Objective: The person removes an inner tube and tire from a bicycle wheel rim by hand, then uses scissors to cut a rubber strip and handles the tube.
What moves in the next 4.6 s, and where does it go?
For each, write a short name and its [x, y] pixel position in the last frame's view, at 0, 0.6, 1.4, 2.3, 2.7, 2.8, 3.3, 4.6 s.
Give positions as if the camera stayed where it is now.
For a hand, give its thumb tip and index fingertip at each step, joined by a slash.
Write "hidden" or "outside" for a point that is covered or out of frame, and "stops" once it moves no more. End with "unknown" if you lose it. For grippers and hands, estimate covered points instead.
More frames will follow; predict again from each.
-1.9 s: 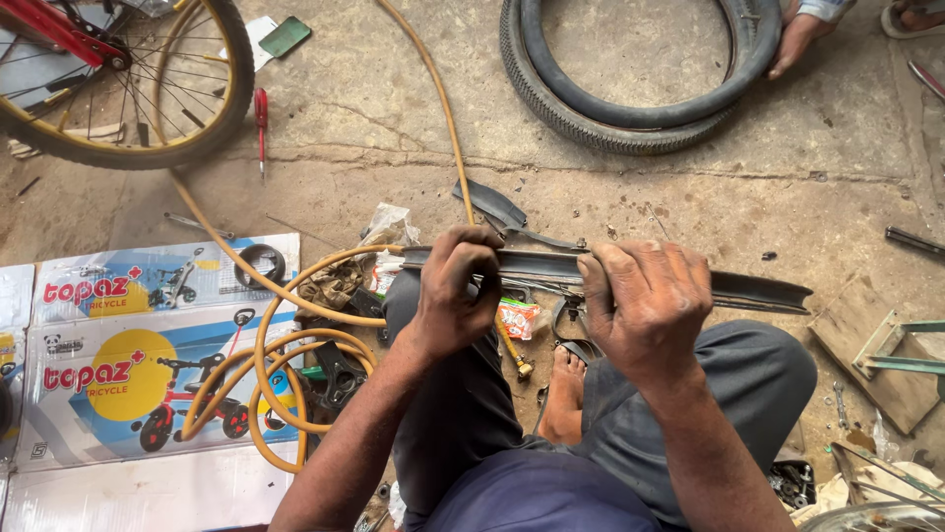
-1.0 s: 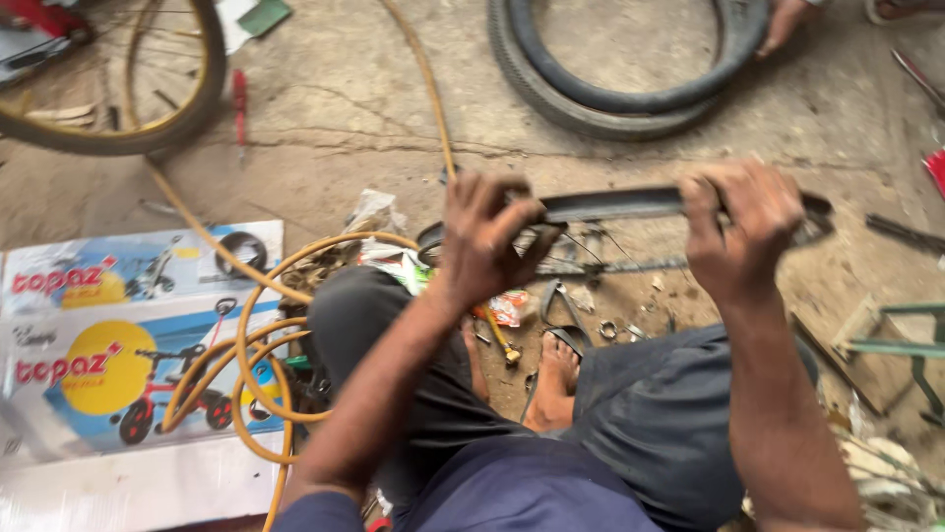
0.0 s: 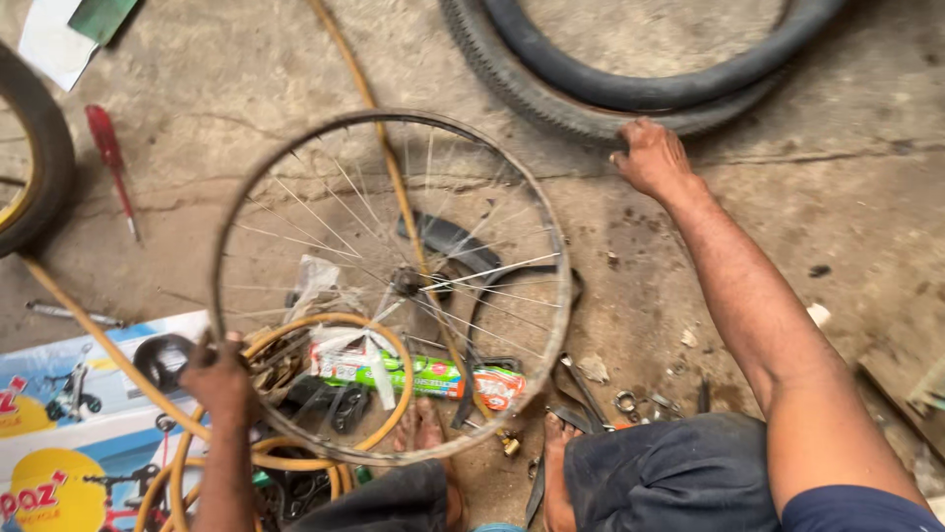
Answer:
spoked metal bicycle wheel rim: [399, 284] [419, 291] [445, 233] stops
black treaded bicycle tire: [628, 15] [631, 19] [544, 221] [561, 184] stops
grey rubber inner tube: [664, 12] [648, 1] [579, 234] outside outside outside outside outside
left hand: [236, 335]/[220, 327] [281, 365]/[259, 352] [373, 294]/[387, 286] [283, 355]/[264, 342] [403, 463]/[356, 424] [531, 505]/[515, 456] [748, 448]/[756, 334] [640, 366]/[603, 297]
right hand: [612, 160]/[622, 133] [589, 171]/[588, 113] [532, 388]/[522, 323] outside outside outside outside [883, 368]/[841, 233]

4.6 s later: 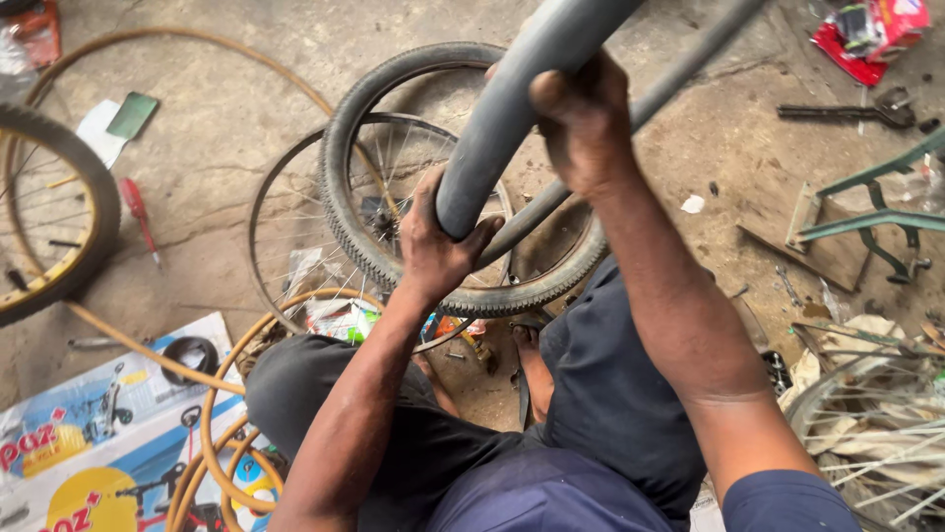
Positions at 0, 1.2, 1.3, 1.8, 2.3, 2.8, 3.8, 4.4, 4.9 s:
grey rubber inner tube: [569, 103] [427, 145] [407, 156] [343, 154] [414, 135] [356, 168] [362, 173] [384, 182] [370, 183]
left hand: [497, 220]/[447, 166] [443, 202]/[379, 154] [435, 208]/[364, 159] [381, 209]/[302, 162] [389, 181]/[376, 191] [315, 190]/[299, 193] [371, 223]/[357, 236] [319, 204]/[311, 216] [320, 206]/[296, 196]
right hand: [545, 87]/[531, 49] [500, 301]/[483, 276] [494, 281]/[477, 259] [471, 209]/[461, 196] [567, 230]/[566, 226] [444, 344]/[446, 337] [309, 389]/[295, 371] [467, 323]/[456, 317] [443, 388]/[429, 376]

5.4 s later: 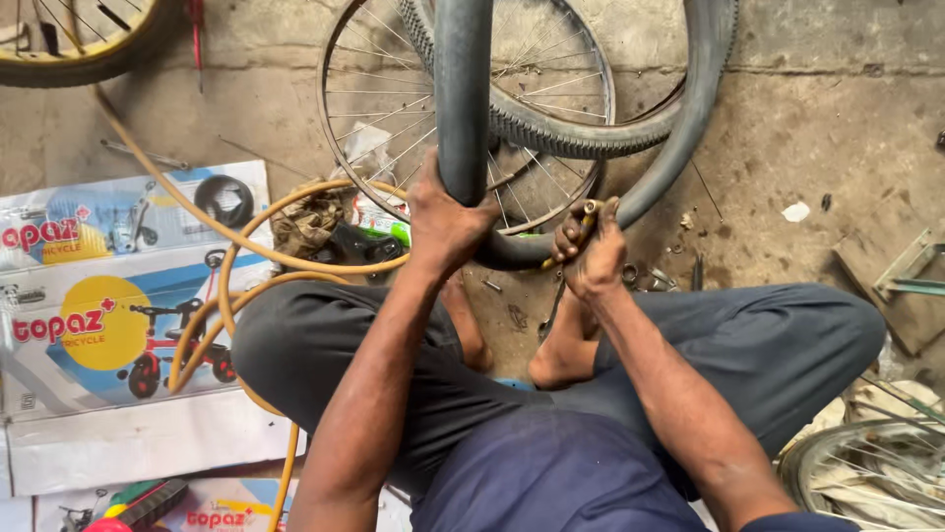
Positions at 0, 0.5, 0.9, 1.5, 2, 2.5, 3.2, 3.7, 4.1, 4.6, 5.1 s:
grey rubber inner tube: [569, 96] [732, 131] [441, 92] [108, 172] [145, 208] [241, 122] [191, 181] [202, 174] [193, 188] [199, 178] [215, 167]
yellow air hose with brass nozzle: [273, 256] [276, 267] [279, 260] [269, 248] [243, 276] [255, 270] [213, 313] [194, 329] [191, 332] [211, 318] [211, 315]
left hand: [488, 197]/[455, 157] [513, 225]/[492, 176] [252, 160]/[199, 136] [147, 288]/[102, 289] [239, 289]/[175, 284] [273, 279]/[213, 269] [242, 288]/[176, 284] [238, 291]/[160, 288] [233, 299]/[139, 294] [245, 297]/[185, 299] [252, 295]/[194, 296]
right hand: [621, 201]/[579, 212] [514, 271]/[498, 259] [429, 339]/[431, 329] [498, 309]/[495, 309] [488, 329]/[474, 331] [494, 331]/[498, 318] [375, 271]/[387, 279] [317, 294]/[294, 323] [330, 268]/[295, 292] [272, 253]/[267, 250] [267, 258]/[263, 262]

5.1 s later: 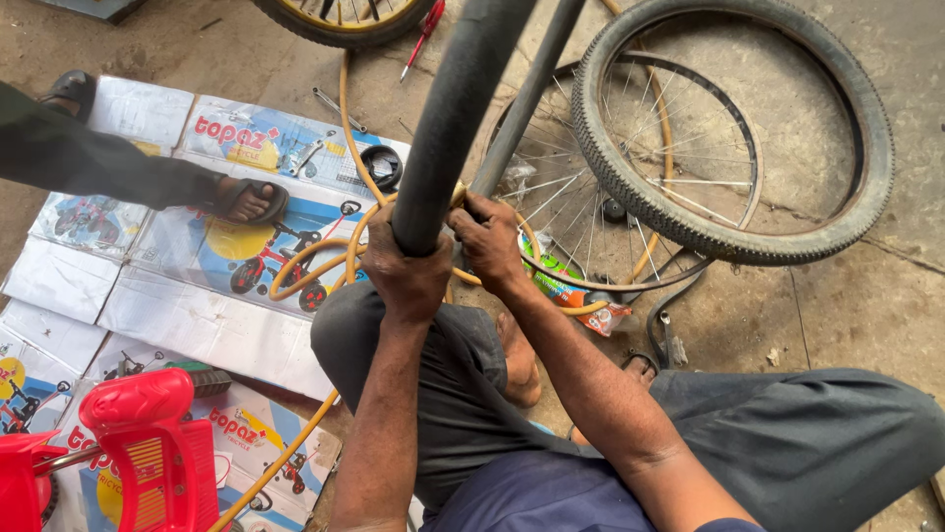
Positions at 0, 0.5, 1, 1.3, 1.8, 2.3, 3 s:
grey rubber inner tube: [480, 115] [476, 111] [485, 109] [488, 113] [488, 107] [488, 99] [630, 102]
yellow air hose with brass nozzle: [359, 239] [358, 240] [362, 241] [363, 242] [359, 240] [356, 242] [387, 219]
left hand: [436, 228]/[403, 203] [438, 227]/[408, 206] [435, 225]/[413, 205] [438, 227]/[413, 204] [442, 228]/[414, 204] [442, 225]/[416, 204] [597, 211]/[575, 152]
right hand: [453, 208]/[444, 211] [451, 214]/[443, 215] [448, 222]/[440, 223] [451, 222]/[453, 231] [454, 220]/[453, 221] [457, 213]/[451, 217] [600, 253]/[596, 236]

